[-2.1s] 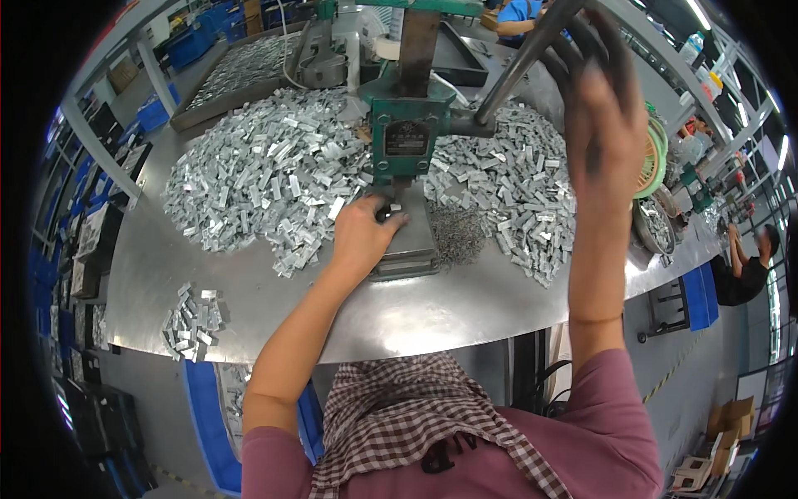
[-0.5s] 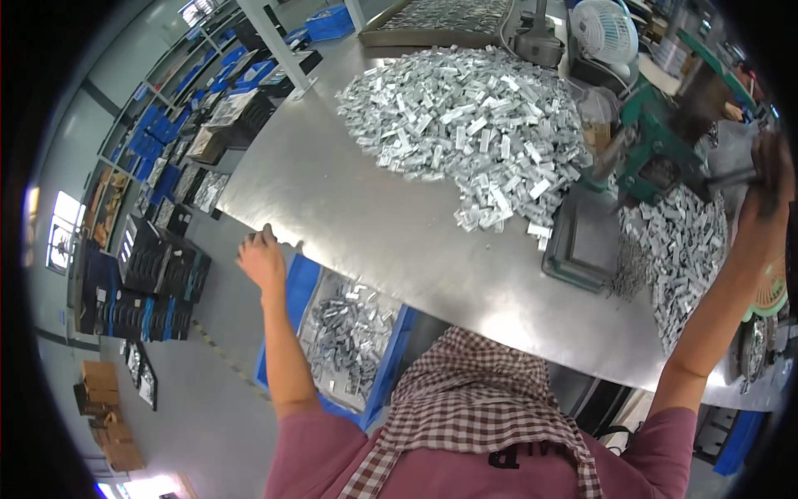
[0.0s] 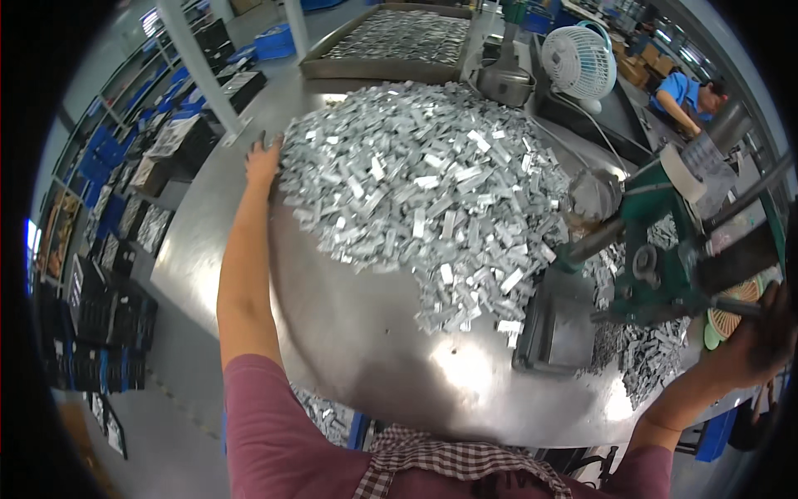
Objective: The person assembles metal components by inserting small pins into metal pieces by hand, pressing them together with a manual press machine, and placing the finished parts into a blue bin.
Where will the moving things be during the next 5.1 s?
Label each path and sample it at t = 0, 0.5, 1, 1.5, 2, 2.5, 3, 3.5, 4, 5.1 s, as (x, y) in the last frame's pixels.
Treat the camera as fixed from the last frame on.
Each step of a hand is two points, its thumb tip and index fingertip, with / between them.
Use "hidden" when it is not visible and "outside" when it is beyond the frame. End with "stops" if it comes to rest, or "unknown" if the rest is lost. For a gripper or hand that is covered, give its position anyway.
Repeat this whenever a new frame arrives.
press lever with red ball knob: (753, 311) (752, 326) (767, 313) (776, 340) (719, 310) stops
large heap of shiny metal pieces: (426, 187) (442, 189) (433, 197) (428, 191) (428, 189) (450, 227) stops
silver metal channel piece: hidden hidden hidden hidden hidden hidden (552, 379) (559, 380) (558, 400) (554, 385)
flat gray metal plate: hidden hidden hidden hidden hidden hidden hidden (571, 389) (560, 401) (555, 385)
left hand: (285, 137)/(265, 130) (324, 170)/(315, 169) (385, 217)/(367, 207) (293, 172)/(287, 157) (314, 208)/(309, 187) (526, 343)/(529, 335) (560, 382)/(562, 363) (556, 398)/(564, 363) (559, 398)/(556, 382) (555, 396)/(553, 380)

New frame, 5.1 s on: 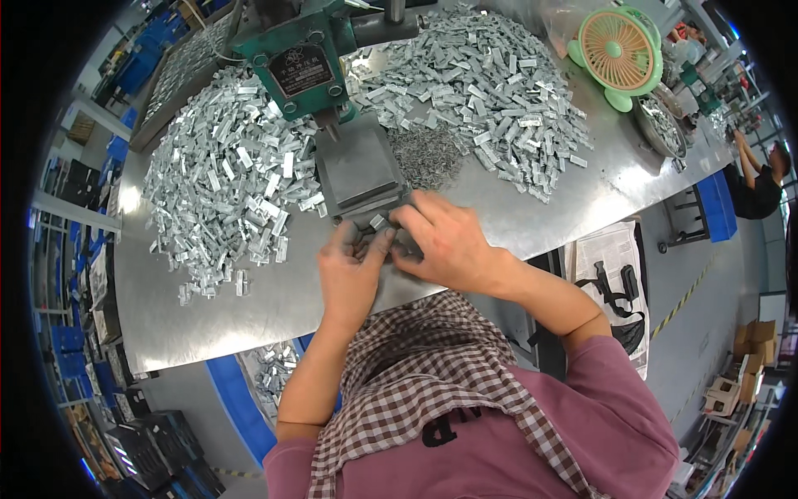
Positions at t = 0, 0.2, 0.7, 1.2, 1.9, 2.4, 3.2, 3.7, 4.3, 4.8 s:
press lever with red ball knob: (394, 9) (394, 9) (394, 9) (394, 9) (394, 9) (488, 0) outside outside outside outside
silver metal channel piece: (379, 225) (378, 224) (352, 172) (370, 165) (367, 162) (355, 146) (356, 177) (368, 169) (371, 170) (350, 151)
left hand: (389, 234)/(380, 221) (388, 232)/(383, 219) (361, 179)/(353, 168) (373, 176)/(361, 162) (369, 171)/(358, 155) (361, 152)/(342, 143) (364, 185)/(353, 170) (373, 179)/(362, 167) (375, 178)/(361, 167) (354, 157)/(339, 154)
right hand: (399, 250)/(400, 220) (403, 252)/(407, 222) (451, 213)/(454, 204) (379, 156)/(380, 147) (397, 161)/(373, 148) (392, 60)/outside (420, 146)/(420, 139) (370, 156)/(369, 150) (375, 159)/(370, 150) outside

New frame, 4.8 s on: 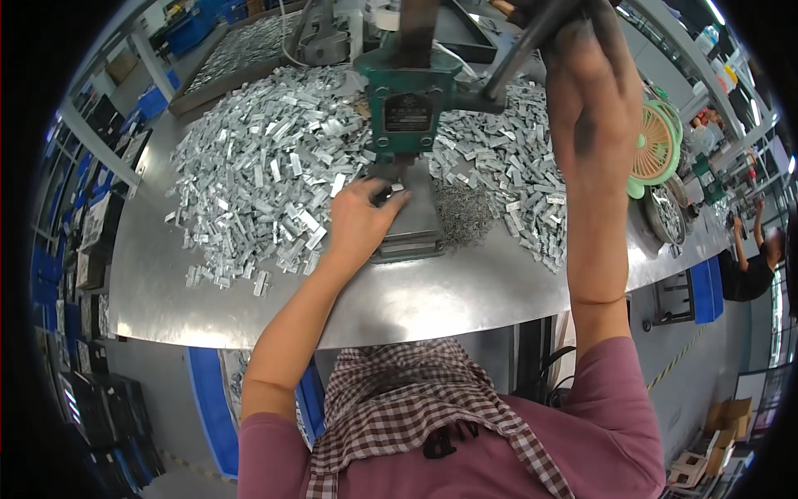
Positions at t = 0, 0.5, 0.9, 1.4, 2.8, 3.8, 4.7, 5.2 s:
press lever with red ball knob: (539, 34) (535, 53) (513, 76) hidden (522, 64) stops
silver metal channel piece: (395, 188) (354, 272) (155, 287) stops
silver metal channel piece: hidden hidden hidden hidden hidden (410, 259) (401, 244) (405, 209)
flat gray metal plate: hidden hidden hidden hidden (502, 265) (417, 262) hidden hidden
left hand: (405, 197)/(390, 189) (376, 282)/(370, 259) (320, 262)/(310, 256) (209, 309)/(203, 298) (220, 262)/(213, 245) (410, 274)/(413, 251) (406, 251)/(407, 241) (409, 220)/(399, 207)
right hand: (569, 33)/outside outside outside unknown

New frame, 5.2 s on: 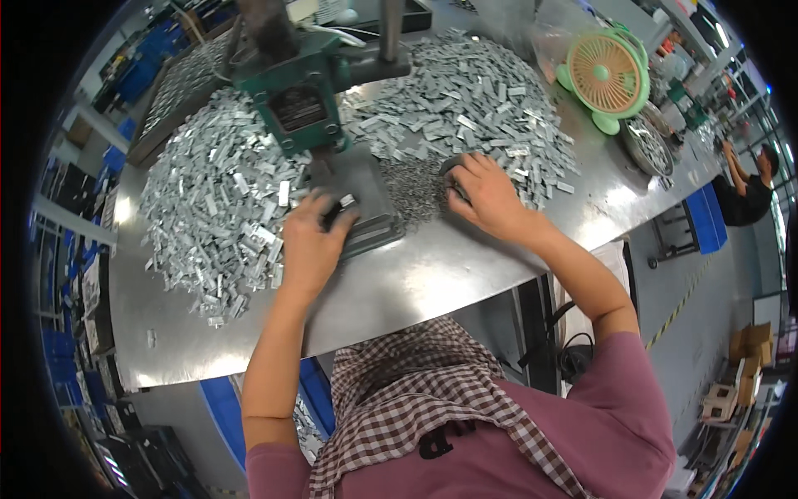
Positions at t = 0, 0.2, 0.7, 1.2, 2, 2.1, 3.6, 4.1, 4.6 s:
press lever with red ball knob: (391, 19) (391, 19) (391, 19) (391, 19) (391, 19) (391, 19) (391, 19) (400, 55) outside
silver metal channel piece: (345, 201) (342, 205) (336, 202) (313, 190) (312, 210) (317, 208) (328, 192) (317, 184) (219, 278)
left hand: (352, 212)/(339, 201) (351, 212)/(341, 196) (355, 215)/(345, 197) (340, 194)/(326, 182) (341, 225)/(333, 201) (344, 229)/(336, 206) (357, 200)/(341, 190) (357, 185)/(340, 175) (180, 326)/(177, 321)
right hand: (449, 194)/(452, 180) (372, 196)/(375, 182) (364, 197)/(364, 181) (422, 61)/(425, 15) (412, 173)/(410, 159) (412, 171)/(412, 158) (380, 202)/(357, 175) (415, 53)/outside outside

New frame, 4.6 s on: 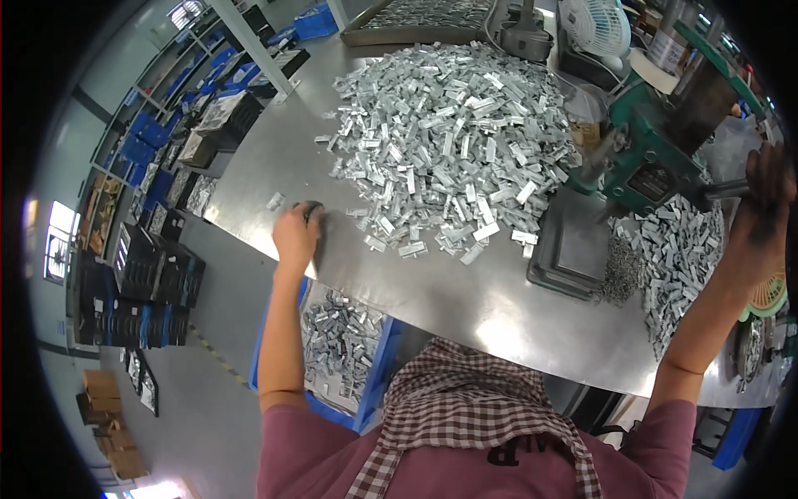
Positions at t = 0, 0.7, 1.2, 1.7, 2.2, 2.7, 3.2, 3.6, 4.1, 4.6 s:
press lever with red ball knob: (754, 187) (710, 162) stops
silver metal channel piece: (441, 220) (283, 225) stops
silver metal channel piece: hidden hidden (527, 278) (570, 292) (580, 289) (585, 269) (589, 248) (584, 237) (588, 239) (590, 242)
left hand: (323, 209)/(321, 202) (410, 146)/(417, 140) (534, 276)/(527, 265) (572, 297)/(577, 282) (579, 297)/(576, 281) (582, 289)/(581, 277) (583, 260)/(583, 242) (582, 252)/(579, 234) (586, 252)/(583, 235) (588, 254)/(587, 235)

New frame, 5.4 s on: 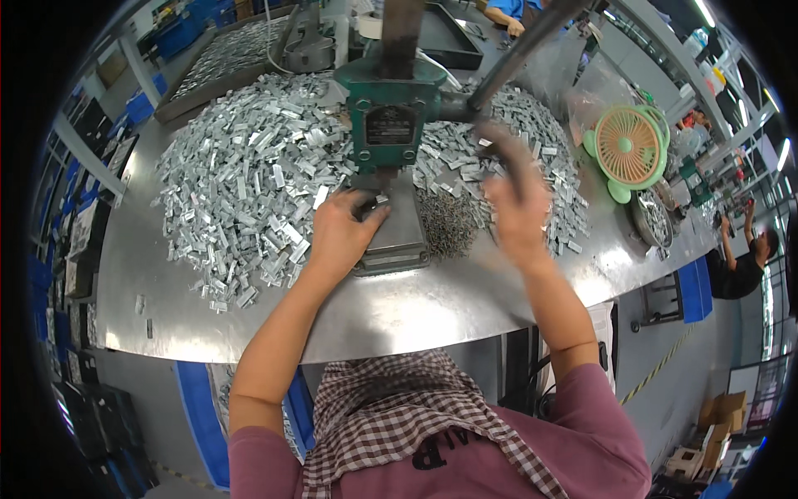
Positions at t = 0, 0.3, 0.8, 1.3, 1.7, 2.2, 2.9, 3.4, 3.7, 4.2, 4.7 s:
press lever with red ball knob: (529, 40) (556, 167) (504, 55) (504, 55) (504, 55) (504, 55) (504, 55) (504, 55) (544, 147) (552, 69) (540, 57)
silver metal channel piece: (380, 200) (371, 203) (372, 209) (416, 208) (405, 220) (400, 221) (402, 214) (380, 204) (369, 200) (218, 269) (146, 312)
left hand: (386, 210)/(372, 197) (385, 213)/(373, 203) (367, 241)/(362, 209) (399, 233)/(394, 218) (403, 236)/(397, 219) (404, 235)/(396, 218) (405, 233)/(395, 218) (389, 212)/(373, 199) (391, 212)/(377, 200) (184, 280)/(181, 274) (226, 216)/(224, 198)
right hand: (485, 175)/(489, 131) (507, 165)/(525, 121) (451, 216)/(451, 205) (442, 206)/(439, 200) (425, 201)/(423, 200) (413, 217)/(408, 200) (413, 215)/(410, 201) (507, 144)/(528, 100) (535, 141)/(522, 90) (567, 21)/outside (502, 154)/(504, 140)

